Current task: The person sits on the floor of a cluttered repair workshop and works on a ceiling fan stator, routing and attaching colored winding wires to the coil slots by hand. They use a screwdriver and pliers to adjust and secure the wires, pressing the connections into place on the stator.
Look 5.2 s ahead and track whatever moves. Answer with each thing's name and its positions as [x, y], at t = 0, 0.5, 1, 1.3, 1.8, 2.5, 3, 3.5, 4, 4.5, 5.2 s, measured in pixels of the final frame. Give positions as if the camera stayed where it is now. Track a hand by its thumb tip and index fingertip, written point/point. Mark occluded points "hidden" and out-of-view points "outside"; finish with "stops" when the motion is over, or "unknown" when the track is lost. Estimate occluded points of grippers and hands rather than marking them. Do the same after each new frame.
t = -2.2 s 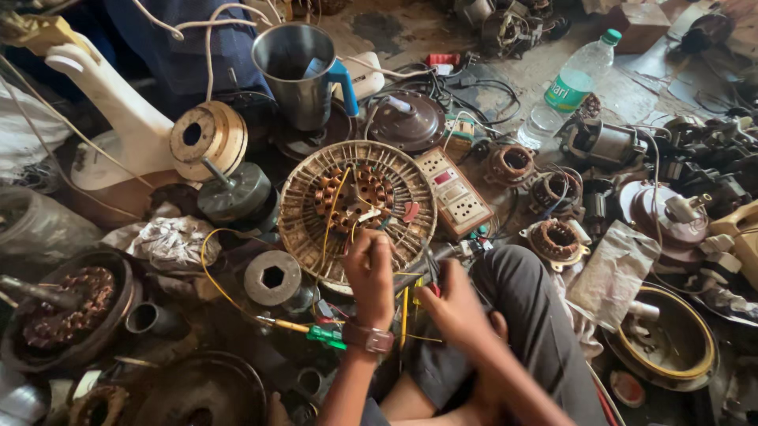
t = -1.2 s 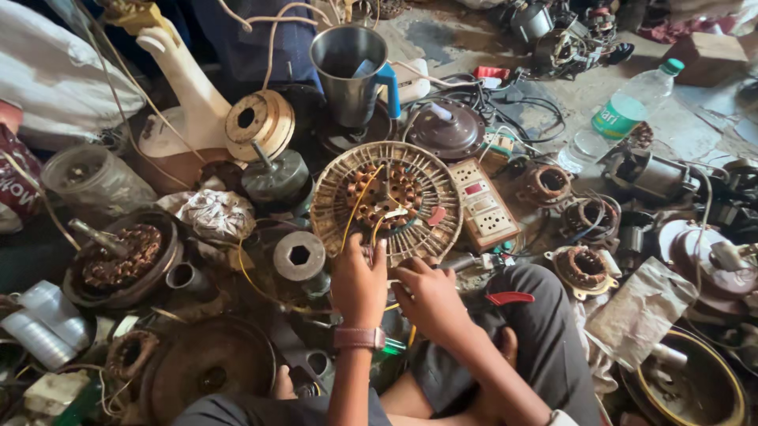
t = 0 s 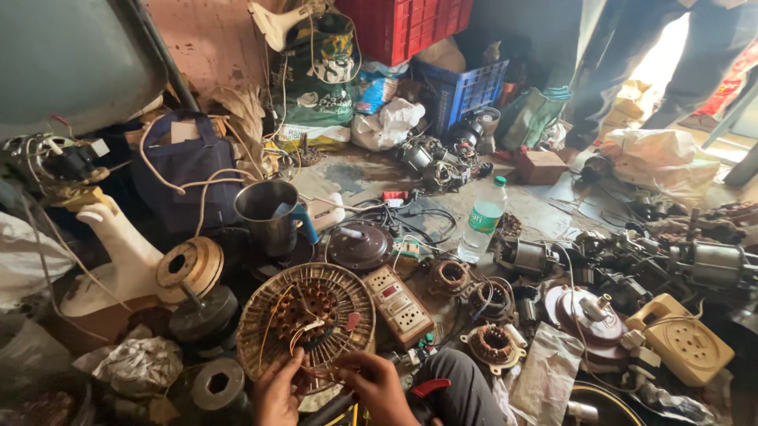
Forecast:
bunch of thin colored stator wires with white connector: [301, 338] [299, 338] [320, 337] [339, 338] [336, 334] [342, 339] [342, 342] [343, 342] [343, 334] [328, 338] [313, 340]
left hand: [303, 336]/[306, 337] [305, 337]/[303, 344] [357, 335]/[352, 328] [346, 355]/[342, 344] [342, 341]/[343, 341] [346, 347]/[351, 339] [348, 350]/[353, 341] [351, 350]/[354, 340] [353, 340]/[358, 335] [357, 354]/[358, 342] [351, 344]/[353, 342]
right hand: [334, 369]/[330, 360] [343, 375]/[343, 363] [359, 350]/[352, 329] [376, 350]/[377, 342] [380, 342]/[380, 333] [373, 342]/[373, 334] [377, 348]/[381, 341] [378, 342]/[381, 335] [374, 348]/[377, 338] [379, 350]/[374, 337] [387, 377]/[388, 361]

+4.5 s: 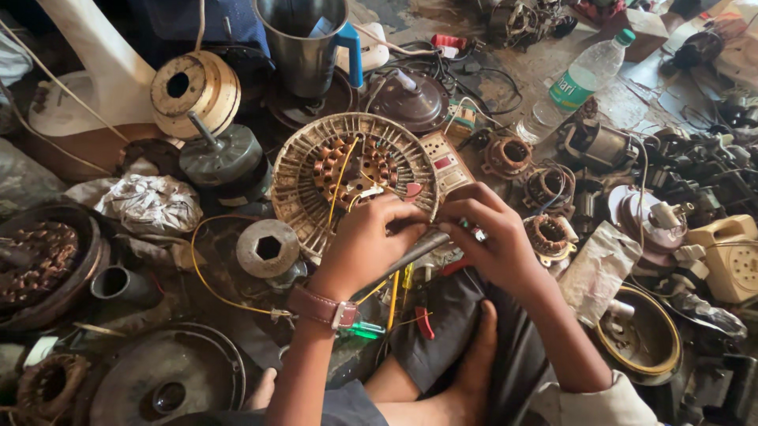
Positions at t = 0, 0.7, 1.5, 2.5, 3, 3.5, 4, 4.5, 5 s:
bunch of thin colored stator wires with white connector: [385, 207] [368, 207] [346, 243] [334, 251] [338, 251] [344, 250] [346, 252] [343, 247] [340, 247]
left hand: [422, 230]/[423, 217] [416, 218]/[416, 215] [358, 301]/[350, 297] [352, 301]/[350, 296] [360, 300]/[354, 295] [385, 292]/[382, 286] [389, 291]/[390, 285] [394, 287]/[397, 286] [382, 286]/[385, 281]
right hand: [446, 229]/[444, 214] [442, 256]/[445, 240] [409, 307]/[414, 291] [370, 293]/[369, 282] [380, 296]/[378, 290] [402, 295]/[393, 289] [402, 292]/[398, 291] [404, 294]/[400, 297] [402, 262]/[405, 249]

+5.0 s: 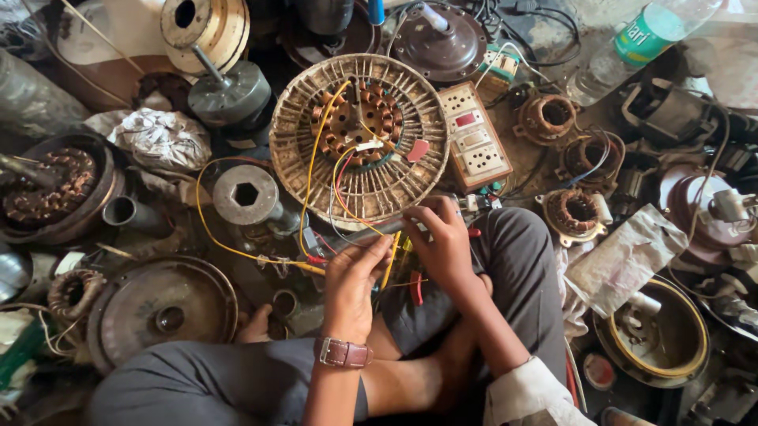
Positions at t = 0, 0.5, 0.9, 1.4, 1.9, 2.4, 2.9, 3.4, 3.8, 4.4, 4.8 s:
bunch of thin colored stator wires with white connector: [342, 199] [346, 200] [349, 199] [351, 198] [351, 201] [342, 195] [346, 191] [353, 166] [366, 137] [395, 131] [398, 130]
left hand: [381, 244]/[385, 239] [392, 235]/[392, 231] [394, 235]/[396, 233] [396, 236]/[399, 234] [388, 250]/[398, 246] [396, 232]/[398, 232] [397, 225]/[394, 220] [397, 178]/[398, 176] [392, 135]/[392, 131] [436, 131]/[434, 132] [440, 125]/[436, 126]
right hand: [406, 222]/[410, 209] [403, 259]/[411, 251] [411, 250]/[411, 238] [410, 243]/[412, 237] [413, 242]/[410, 240] [418, 237]/[407, 235] [409, 240]/[412, 227] [434, 180]/[427, 185] [429, 146]/[432, 134] [459, 145]/[461, 129] [461, 124]/[458, 116]

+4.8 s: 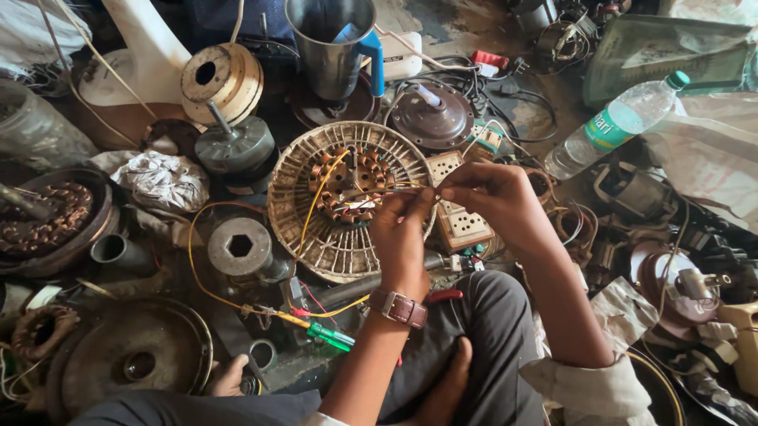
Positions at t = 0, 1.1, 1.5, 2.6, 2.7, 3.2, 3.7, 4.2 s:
bunch of thin colored stator wires with white connector: [388, 194] [394, 202] [396, 207] [389, 214] [390, 214] [389, 215] stops
left hand: [427, 193]/[424, 194] [432, 210]/[430, 197] [435, 214]/[432, 207] [428, 224]/[428, 215] [428, 222]/[429, 213] [426, 225]/[427, 217] [424, 230]/[425, 225] [422, 232]/[422, 223]
right hand: [447, 195]/[444, 187] [444, 200]/[440, 184] [452, 207]/[453, 190] [458, 229]/[459, 216] [459, 229]/[458, 210] [441, 225]/[436, 216] [443, 242]/[445, 218] [436, 242]/[437, 228]

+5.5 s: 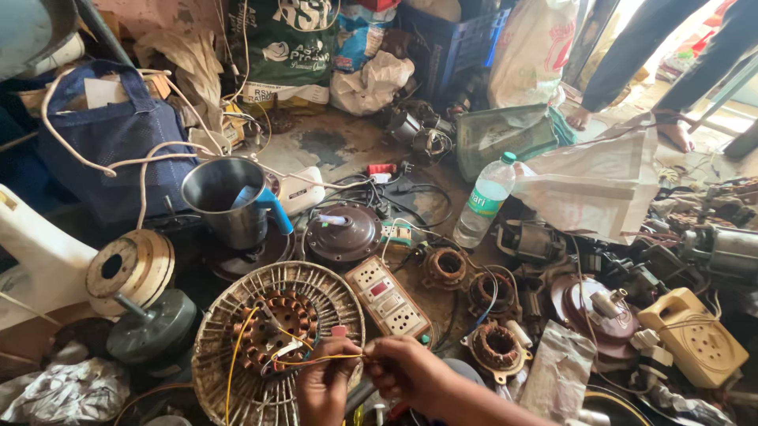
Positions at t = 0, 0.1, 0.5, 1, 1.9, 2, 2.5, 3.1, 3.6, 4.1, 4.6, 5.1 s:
bunch of thin colored stator wires with white connector: [317, 359] [317, 358] [310, 353] [318, 342] [323, 342] [322, 342] [312, 361] [324, 349] [303, 347] [297, 346] [296, 358] [288, 374]
long yellow lead wire: [231, 369] [231, 369] [231, 369] [231, 369] [231, 369] [231, 369] [231, 369] [231, 369] [231, 369] [231, 369] [231, 369] [230, 412]
left hand: [358, 352]/[357, 349] [357, 351]/[356, 346] [353, 338]/[350, 333] [354, 330]/[355, 320] [362, 335]/[362, 328] [364, 335]/[365, 329] [364, 368]/[325, 342] [337, 359]/[331, 337] [307, 353]/[303, 344] [292, 357]/[291, 347] [270, 372]/[246, 357] [270, 281]/[259, 292]
right hand: [367, 349]/[364, 354] [372, 350]/[369, 356] [366, 356]/[362, 343] [380, 312]/[384, 338] [375, 336]/[372, 328] [377, 337]/[377, 329] [389, 341]/[382, 340] [348, 357]/[352, 329] [320, 349]/[322, 328] [309, 347]/[308, 338] [334, 353]/[324, 353] [301, 337]/[299, 335]

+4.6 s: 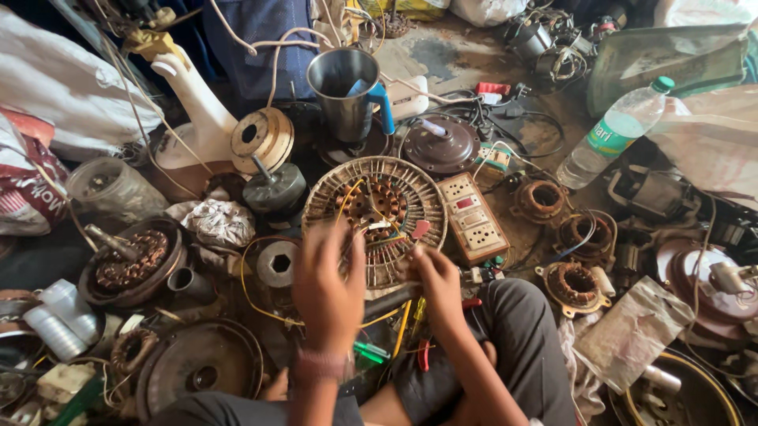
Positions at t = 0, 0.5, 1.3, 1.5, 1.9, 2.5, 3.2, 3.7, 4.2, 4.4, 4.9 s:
bunch of thin colored stator wires with white connector: [381, 240] [374, 249] [375, 240] [376, 239] [381, 227] [375, 252] [368, 236] [362, 238] [361, 242] [359, 243] [363, 248]
long yellow lead wire: [339, 213] [328, 260] [328, 253] [326, 250] [331, 248] [321, 270] [330, 252] [327, 235] [337, 232] stops
left hand: [366, 233]/[348, 217] [374, 163]/[363, 173] [370, 160]/[367, 184] [367, 154]/[367, 179] [369, 147]/[372, 168] [373, 177]/[372, 198] [369, 163]/[371, 184] [331, 142]/[348, 149] [374, 168]/[366, 166] [363, 166]/[356, 166] [364, 161]/[357, 161]
right hand: [415, 245]/[405, 244] [390, 222]/[388, 221] [391, 224]/[392, 208] [390, 218]/[389, 198] [383, 210]/[377, 196] [388, 241]/[398, 249] [386, 230]/[398, 231] [382, 230]/[395, 236] [383, 228]/[392, 236] [381, 226]/[392, 236] [392, 241]/[397, 232]

